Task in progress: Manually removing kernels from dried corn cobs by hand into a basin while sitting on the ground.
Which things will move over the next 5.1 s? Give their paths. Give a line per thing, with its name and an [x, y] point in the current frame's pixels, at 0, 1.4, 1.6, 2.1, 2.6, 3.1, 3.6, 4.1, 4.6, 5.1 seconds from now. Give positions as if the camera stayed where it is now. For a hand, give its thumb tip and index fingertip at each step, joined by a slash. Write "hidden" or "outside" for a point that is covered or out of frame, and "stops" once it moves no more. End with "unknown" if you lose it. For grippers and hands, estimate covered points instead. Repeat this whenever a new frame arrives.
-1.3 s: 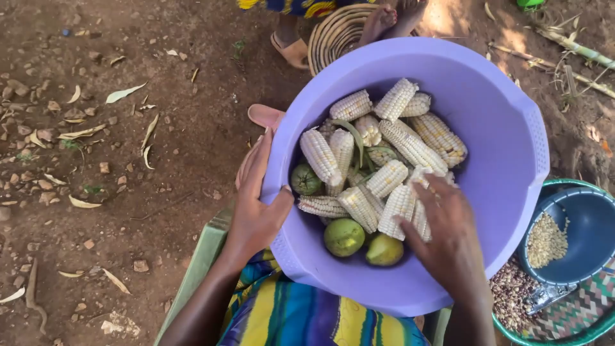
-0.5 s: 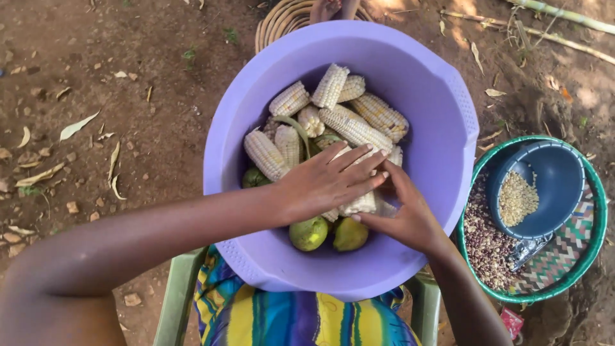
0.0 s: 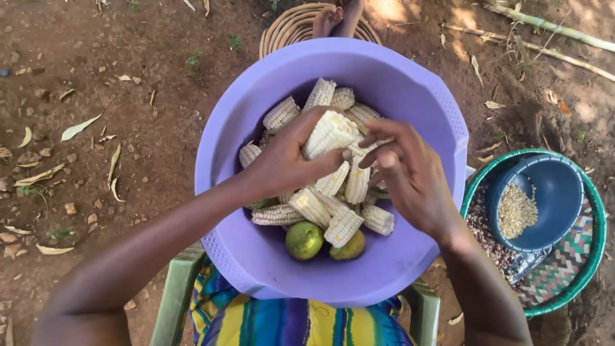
short white corn cob: [330, 137] [344, 116] [335, 121] [324, 130] [322, 128] [326, 126] [325, 123] [333, 128] [329, 124] [335, 130]
left hand: [336, 151]/[345, 112] [368, 92]/[361, 83] [351, 83]/[352, 91] [337, 84]/[336, 91] [327, 77]/[326, 84] [338, 83]/[335, 89] [336, 77]/[332, 82] [359, 95]/[351, 87] [346, 84]/[340, 84] [363, 99]/[354, 89]
right hand: [382, 153]/[367, 125] [376, 126]/[332, 126] [351, 137]/[318, 130] [332, 194]/[318, 152] [335, 160]/[323, 160] [336, 165]/[329, 146] [336, 173]/[321, 139] [346, 167]/[325, 145] [334, 159]/[320, 146] [337, 171]/[333, 136]

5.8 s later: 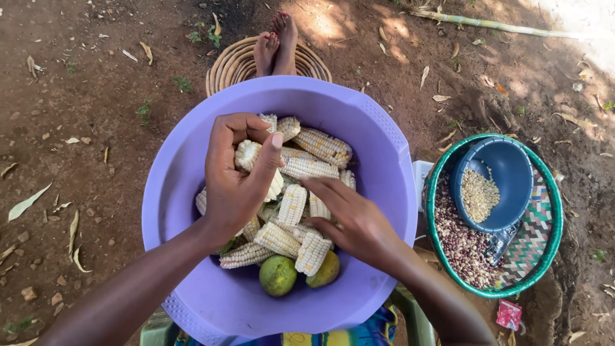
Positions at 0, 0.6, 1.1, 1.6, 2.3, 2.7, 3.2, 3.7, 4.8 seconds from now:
short white corn cob: [258, 170] [261, 169] [256, 166] [254, 166] [251, 166] [251, 165] [250, 161] [240, 161] [266, 158]
black smartphone: [501, 242] [501, 242] [503, 239] [498, 236] [508, 243] [562, 261] [492, 207] [351, 188] [343, 199]
left hand: [273, 136]/[267, 127] [281, 143]/[267, 124] [274, 136]/[262, 121] [272, 136]/[261, 119] [269, 133]/[260, 119] [267, 131]/[258, 118] [269, 129]/[260, 113] [258, 133]/[250, 116] [260, 133]/[245, 95]
right hand: [306, 219]/[303, 176] [517, 255]/[520, 243] [494, 231]/[507, 241] [487, 227]/[487, 243] [516, 239]/[511, 247] [598, 263]/[598, 269] [520, 230]/[535, 187] [373, 198]/[409, 151] [282, 187]/[262, 163]

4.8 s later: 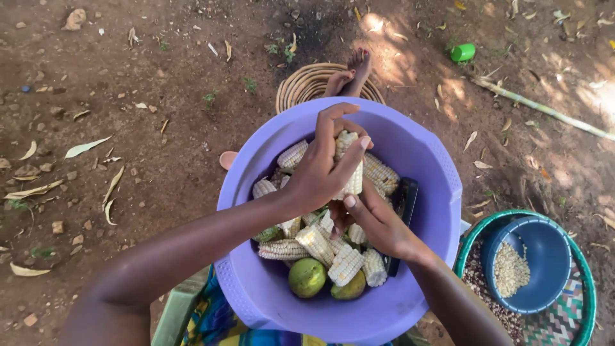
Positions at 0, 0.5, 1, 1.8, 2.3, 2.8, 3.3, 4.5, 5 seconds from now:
short white corn cob: [349, 165] [342, 168] [340, 166] [339, 164] [343, 168] [342, 168] [335, 164] [345, 168] [347, 169]
left hand: [359, 142]/[356, 107] [352, 136]/[357, 103] [351, 134]/[361, 106] [350, 132]/[364, 100] [357, 136]/[371, 101] [352, 135]/[367, 102] [346, 129]/[358, 101] [373, 150]/[363, 115] [367, 152]/[366, 129]
right hand: [352, 195]/[335, 170] [347, 207]/[328, 179] [346, 204]/[329, 184] [389, 194]/[422, 176] [400, 199]/[418, 202] [405, 198]/[417, 185] [410, 199]/[431, 171] [356, 195]/[331, 183] [350, 212]/[329, 185]

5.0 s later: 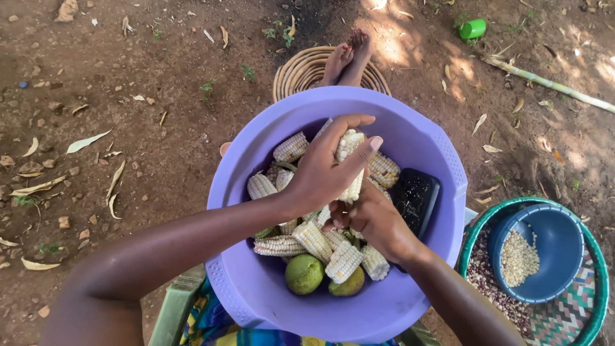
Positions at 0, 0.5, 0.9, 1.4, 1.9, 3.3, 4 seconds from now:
left hand: [372, 149]/[370, 123] [371, 144]/[372, 109] [374, 152]/[378, 111] [368, 149]/[377, 119] [368, 156]/[352, 144] [352, 168]/[370, 141] [351, 178]/[373, 158]
right hand: [354, 210]/[332, 182] [360, 195]/[335, 174] [358, 197]/[336, 175] [365, 191]/[336, 177] [365, 183]/[344, 160] [364, 188]/[353, 174] [365, 200]/[355, 182]

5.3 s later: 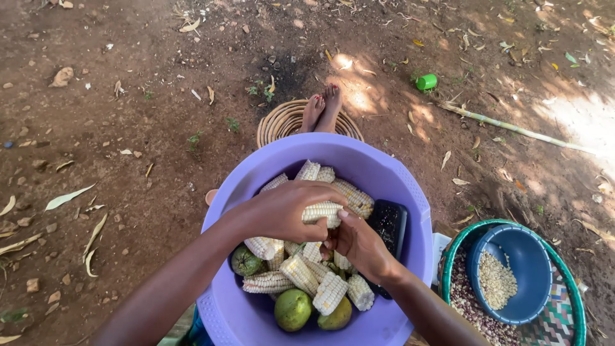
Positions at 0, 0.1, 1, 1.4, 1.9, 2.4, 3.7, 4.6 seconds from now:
left hand: [316, 221]/[344, 203] [316, 221]/[344, 203] [319, 224]/[346, 207] [317, 218]/[343, 201] [319, 224]/[344, 206] [321, 214]/[338, 200] [319, 205]/[333, 201] [321, 185]/[322, 208]
right hand: [346, 211]/[322, 216] [345, 213]/[323, 215] [343, 219]/[320, 209] [344, 222]/[325, 212] [345, 219]/[323, 212] [348, 207]/[323, 223] [340, 225]/[317, 214] [336, 223]/[316, 218]

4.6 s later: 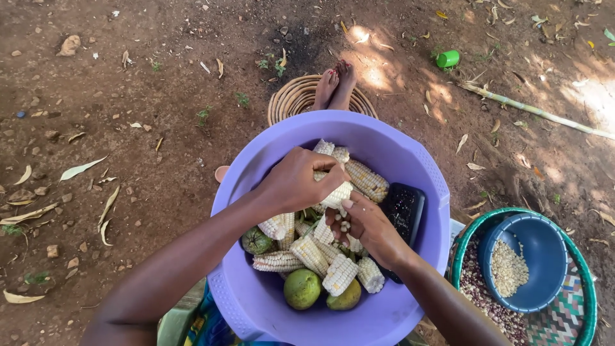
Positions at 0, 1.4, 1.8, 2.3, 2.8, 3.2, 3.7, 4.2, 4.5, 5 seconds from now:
short white corn cob: [332, 189] [329, 190] [329, 193] [324, 193] [343, 176] [340, 175] [337, 174] [341, 175] [344, 178] [338, 174]
left hand: [340, 166]/[339, 189] [339, 145]/[336, 184] [346, 152]/[328, 191] [337, 142]/[324, 185] [357, 183]/[345, 147] [348, 164]/[352, 146] [349, 162]/[354, 145] [348, 165]/[355, 145] [349, 167]/[354, 148] [342, 160]/[348, 145]
right hand: [351, 205]/[330, 199] [344, 216]/[325, 200] [343, 213]/[322, 194] [336, 213]/[319, 198] [364, 192]/[333, 220] [348, 212]/[331, 215] [349, 201]/[328, 210] [350, 205]/[324, 195] [347, 210]/[324, 202] [348, 204]/[322, 192]

